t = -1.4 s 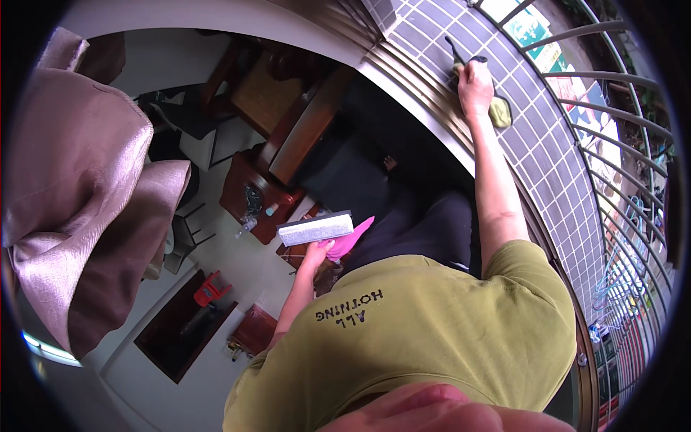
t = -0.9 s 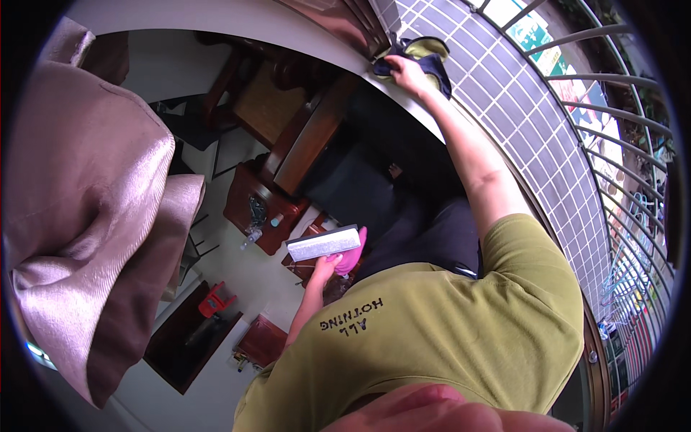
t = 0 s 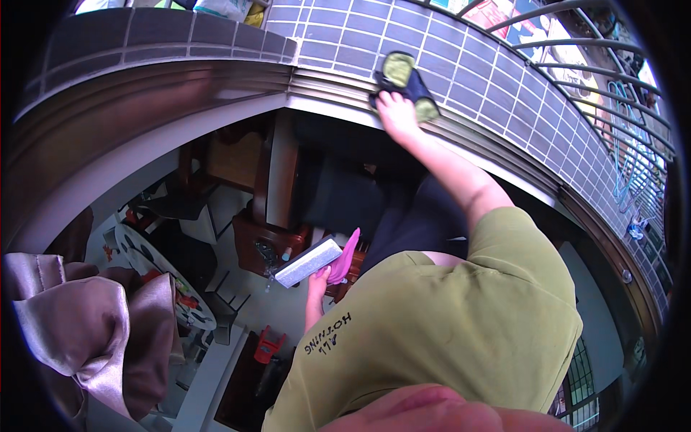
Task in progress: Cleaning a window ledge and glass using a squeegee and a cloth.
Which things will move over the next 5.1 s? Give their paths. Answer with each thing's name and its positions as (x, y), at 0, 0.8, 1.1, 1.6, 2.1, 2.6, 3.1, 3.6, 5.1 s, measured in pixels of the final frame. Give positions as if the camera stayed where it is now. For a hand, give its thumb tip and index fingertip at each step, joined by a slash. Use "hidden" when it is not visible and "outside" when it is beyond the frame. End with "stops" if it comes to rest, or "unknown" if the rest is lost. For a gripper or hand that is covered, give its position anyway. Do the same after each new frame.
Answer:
navy and green cloth: (406, 84) (502, 130) (440, 101) (345, 77) (332, 72) (443, 109) (594, 144) (552, 165) (558, 159)
squeegee with pink cloth: (315, 262) (320, 249) (327, 249) (327, 261) (323, 268) (287, 240) (299, 229) (298, 221) (292, 249)
left hand: (329, 267)/(326, 263) (335, 255)/(328, 249) (343, 255)/(335, 248) (342, 266)/(337, 260) (339, 273)/(336, 270) (303, 247)/(297, 241) (316, 243)/(311, 238) (318, 236)/(308, 227) (309, 259)/(301, 252)
right hand: (384, 111)/(381, 103) (478, 135)/(480, 133) (412, 105)/(411, 103) (312, 73)/(309, 66) (301, 73)/(300, 72) (431, 116)/(435, 110) (606, 175)/(597, 165) (549, 179)/(550, 183) (550, 177)/(551, 173)

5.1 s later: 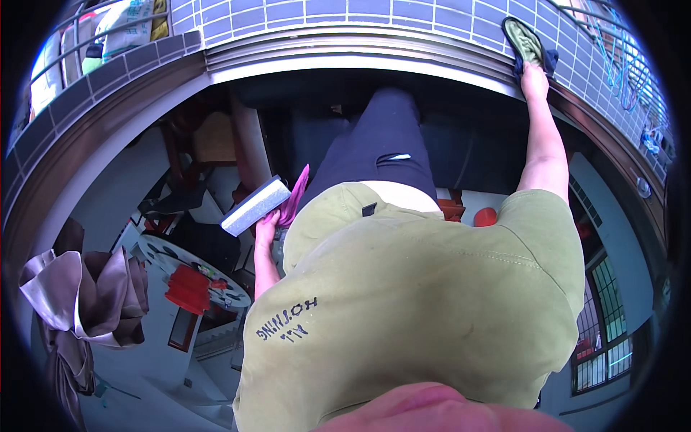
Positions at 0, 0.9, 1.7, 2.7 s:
navy and green cloth: (529, 50) (448, 24) (557, 45) (377, 25)
squeegee with pink cloth: (261, 206) (272, 199) (280, 199) (296, 211)
left hand: (278, 212)/(273, 208) (291, 205)/(283, 198) (298, 203)/(291, 197) (313, 215)/(308, 211)
right hand: (525, 72)/(525, 68) (428, 40)/(430, 41) (575, 46)/(577, 38) (338, 29)/(337, 25)

